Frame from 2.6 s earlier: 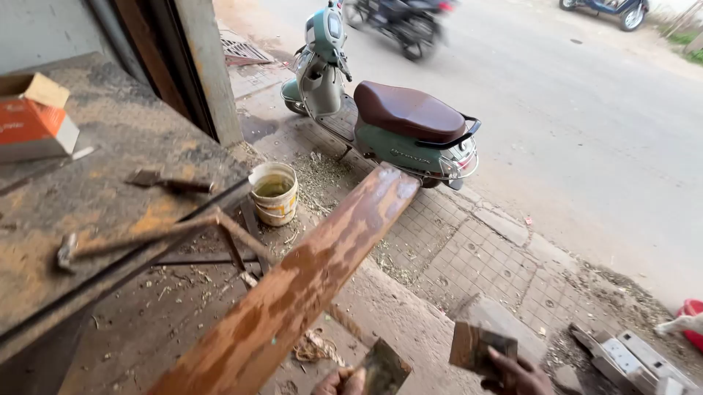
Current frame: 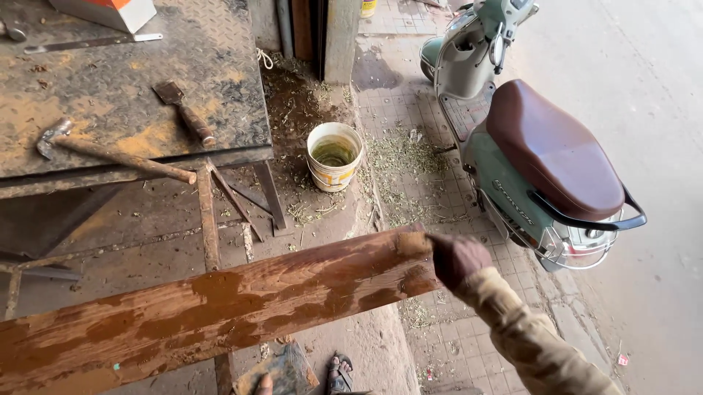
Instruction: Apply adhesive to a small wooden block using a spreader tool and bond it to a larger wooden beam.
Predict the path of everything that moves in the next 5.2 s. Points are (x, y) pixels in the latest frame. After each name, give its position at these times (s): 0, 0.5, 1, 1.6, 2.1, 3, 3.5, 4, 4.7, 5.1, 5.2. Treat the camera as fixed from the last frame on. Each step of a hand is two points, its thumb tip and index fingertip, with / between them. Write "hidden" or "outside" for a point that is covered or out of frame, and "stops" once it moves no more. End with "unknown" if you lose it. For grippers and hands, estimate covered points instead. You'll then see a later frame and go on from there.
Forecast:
putty-stained metal scraper plate: hidden hidden (269, 391) outside (267, 393) outside outside outside (264, 394) stops
dark metal scraper plate: (435, 238) (437, 244) (403, 302) (415, 299) (377, 310) (440, 333) (405, 310) (434, 311) (383, 307) (396, 291) (378, 297)
right hand: (437, 247)/(422, 237) (438, 257)/(421, 242) (423, 312)/(406, 293) (423, 304)/(409, 283) (386, 331)/(380, 297) (444, 337)/(448, 329) (415, 327)/(403, 310) (439, 325)/(429, 305) (400, 332)/(387, 310) (411, 302)/(394, 278) (397, 315)/(376, 288)

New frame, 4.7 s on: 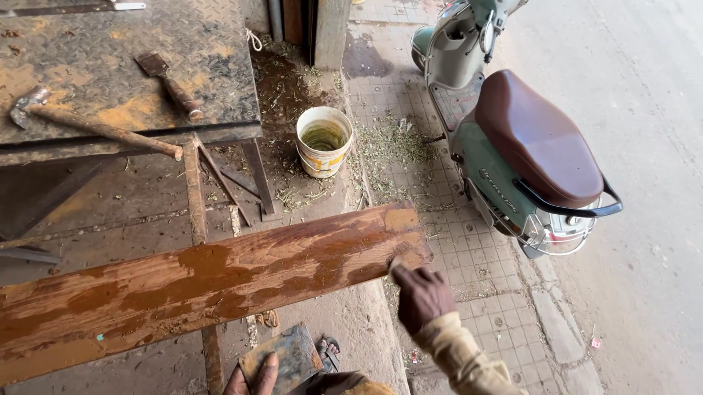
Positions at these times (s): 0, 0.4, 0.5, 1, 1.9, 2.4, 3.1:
putty-stained metal scraper plate: (281, 359) (278, 359) (278, 358) (289, 346) (281, 306) (276, 301) (265, 282)
dark metal scraper plate: (394, 267) (406, 252) (391, 257) (378, 259) (383, 251) (385, 251) (378, 261)
left hand: (272, 360)/(265, 349) (269, 359)/(266, 351) (268, 359)/(266, 350) (272, 345)/(267, 339) (260, 317)/(269, 307) (256, 312)/(265, 303) (238, 301)/(244, 288)
right hand: (411, 286)/(398, 269) (420, 260)/(404, 241) (408, 272)/(389, 250) (397, 270)/(380, 253) (395, 263)/(389, 248) (396, 256)/(389, 244) (382, 272)/(377, 255)

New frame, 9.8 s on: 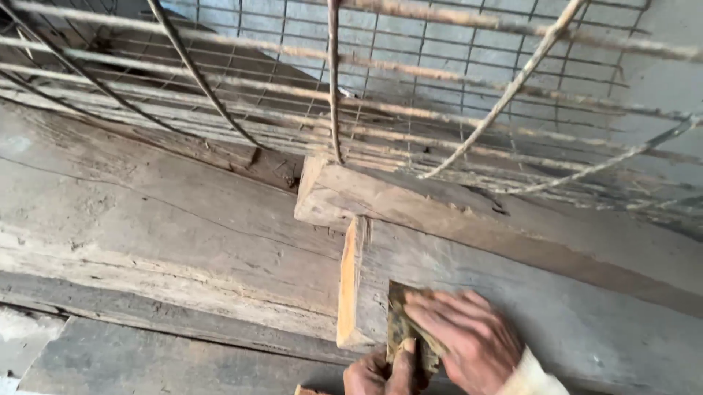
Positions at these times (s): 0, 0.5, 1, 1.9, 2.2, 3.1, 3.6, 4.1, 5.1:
putty-stained metal scraper plate: (401, 318) (401, 317) (412, 308) (406, 311) (405, 312) (406, 310) (401, 309) (440, 316) (436, 309)
dark metal scraper plate: (423, 326) (416, 315) (443, 352) (430, 328) (421, 319) (439, 332) (420, 316) (548, 350) (453, 339)
left hand: (412, 341)/(416, 353) (411, 341)/(415, 350) (413, 328)/(418, 342) (413, 332)/(421, 345) (412, 332)/(420, 343) (406, 330)/(419, 351) (406, 335)/(418, 354) (415, 343)/(409, 339) (417, 363)/(436, 342)
right hand: (447, 334)/(417, 308) (445, 325)/(412, 295) (460, 353)/(441, 326) (441, 330)/(412, 306) (439, 318)/(409, 298) (456, 339)/(429, 307) (430, 316)/(410, 293) (531, 348)/(528, 322) (477, 345)/(447, 317)

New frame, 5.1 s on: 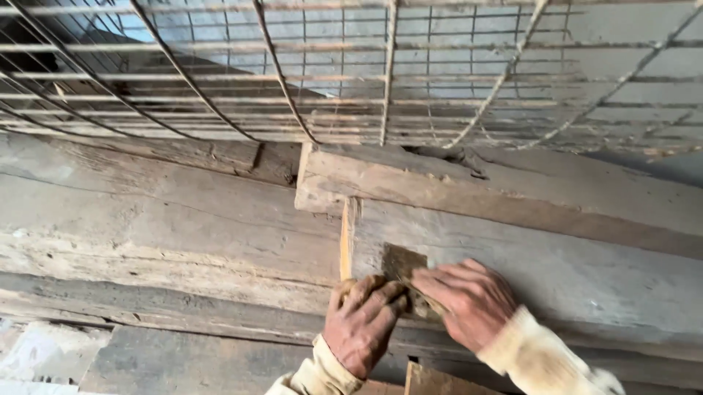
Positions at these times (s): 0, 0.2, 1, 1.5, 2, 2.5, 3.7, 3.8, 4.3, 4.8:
dark metal scraper plate: (428, 298) (433, 304) (417, 270) (438, 294) (405, 265) (428, 283) (435, 301) (421, 265) (432, 300) (443, 269)
right hand: (451, 301)/(420, 279) (452, 299)/(422, 277) (440, 279)/(410, 259) (450, 287)/(417, 268) (428, 276)/(399, 256) (428, 276)/(405, 265) (448, 293)/(418, 267) (436, 281)/(415, 262) (442, 301)/(416, 276) (446, 274)/(438, 251)

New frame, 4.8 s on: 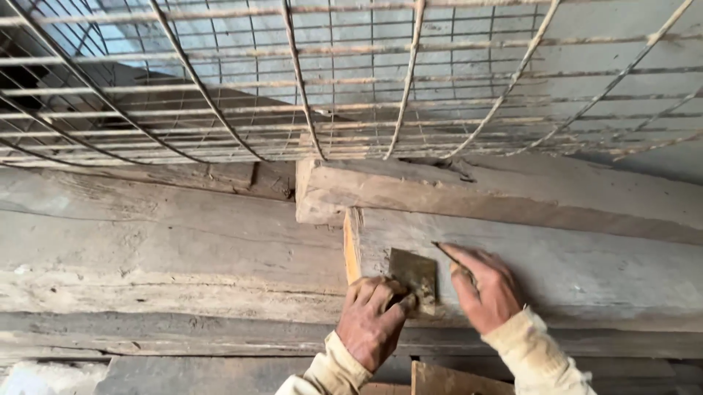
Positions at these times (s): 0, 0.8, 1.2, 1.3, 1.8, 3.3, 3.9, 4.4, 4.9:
putty-stained metal scraper plate: (413, 276) (409, 269) (405, 273) (408, 276) (352, 301) (437, 292) (437, 285) (437, 282) (406, 262)
dark metal scraper plate: (455, 263) (445, 296) (426, 261) (438, 261) (409, 268) (406, 266) (409, 263) (409, 261) (404, 273)
left hand: (401, 317)/(412, 299) (391, 326)/(405, 303) (388, 320)/(404, 300) (386, 318)/(402, 303) (334, 322)/(333, 318) (399, 315)/(413, 291) stops
right hand: (458, 268)/(448, 247) (468, 301)/(435, 276) (438, 271)/(423, 248) (441, 274)/(433, 247) (398, 315)/(403, 274) (458, 298)/(429, 271) (448, 282)/(420, 262) (445, 281)/(418, 267) (436, 273)/(403, 250)

